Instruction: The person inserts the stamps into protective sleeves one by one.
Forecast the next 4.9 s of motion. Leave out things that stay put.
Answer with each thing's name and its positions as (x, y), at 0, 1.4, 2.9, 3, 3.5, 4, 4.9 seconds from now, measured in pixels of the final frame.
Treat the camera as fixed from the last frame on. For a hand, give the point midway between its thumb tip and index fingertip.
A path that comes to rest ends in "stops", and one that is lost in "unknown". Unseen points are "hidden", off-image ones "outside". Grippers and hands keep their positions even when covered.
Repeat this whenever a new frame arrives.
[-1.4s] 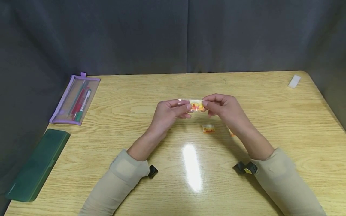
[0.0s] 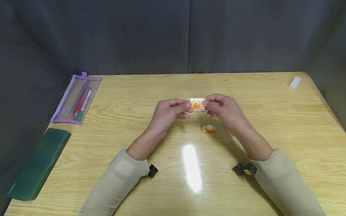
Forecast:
orange and yellow stamp: (197, 104) (196, 107) (187, 101) (188, 102) (185, 104) (187, 106) (187, 106)
clear plastic sleeve: (195, 104) (195, 107) (186, 101) (186, 102) (184, 104) (187, 106) (187, 106)
left hand: (190, 104) (190, 106) (182, 99) (182, 100) (179, 102) (182, 100) (202, 101)
right hand: (202, 103) (201, 103) (193, 101) (193, 101) (191, 103) (195, 100) (219, 106)

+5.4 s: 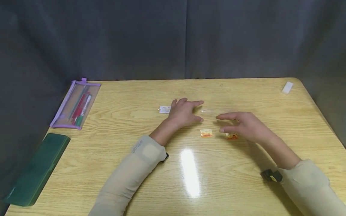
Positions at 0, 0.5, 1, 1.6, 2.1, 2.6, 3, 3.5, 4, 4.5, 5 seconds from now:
orange and yellow stamp: (206, 133) (206, 133) (206, 133) (207, 133) (210, 127) (217, 110) (215, 105) (211, 105) stops
clear plastic sleeve: (207, 112) (207, 112) (207, 112) (207, 113) (207, 114) (200, 107) (192, 106) (192, 111) (191, 110) (191, 109) (187, 109)
left hand: (202, 110) (204, 111) (203, 113) (202, 113) (200, 115) (196, 109) (190, 106) (189, 108) (188, 104) (190, 107) (187, 101)
right hand: (216, 123) (212, 127) (209, 129) (210, 133) (213, 127) (219, 114) (215, 108) (210, 108) stops

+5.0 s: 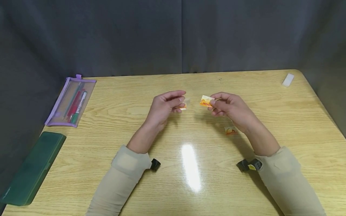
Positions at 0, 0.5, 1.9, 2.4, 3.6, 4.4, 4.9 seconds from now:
clear plastic sleeve: (184, 104) (184, 103) (188, 104) (191, 101) (193, 105) (196, 109) (195, 107)
left hand: (184, 97) (190, 101) (190, 101) (190, 100) (192, 102) (195, 106) (195, 107)

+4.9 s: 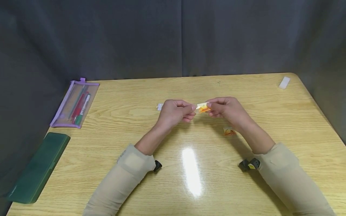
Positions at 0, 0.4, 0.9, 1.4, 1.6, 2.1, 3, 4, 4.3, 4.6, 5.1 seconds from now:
orange and yellow stamp: (204, 107) (204, 107) (204, 108) (203, 106) (202, 107) (199, 106) (199, 108) (199, 109) (200, 109) (202, 107) (207, 100)
clear plastic sleeve: (195, 109) (195, 110) (195, 109) (194, 107) (194, 107) (195, 106) (198, 108) (198, 109) (199, 109) (202, 107) (206, 100)
left hand: (194, 108) (194, 109) (195, 109) (197, 109) (198, 109) (198, 108) (194, 106) (193, 107) (193, 109) (195, 108) (199, 101)
right hand: (205, 105) (205, 105) (205, 104) (205, 102) (204, 104) (205, 104) (204, 108) (202, 108) (204, 108) (207, 105) (212, 100)

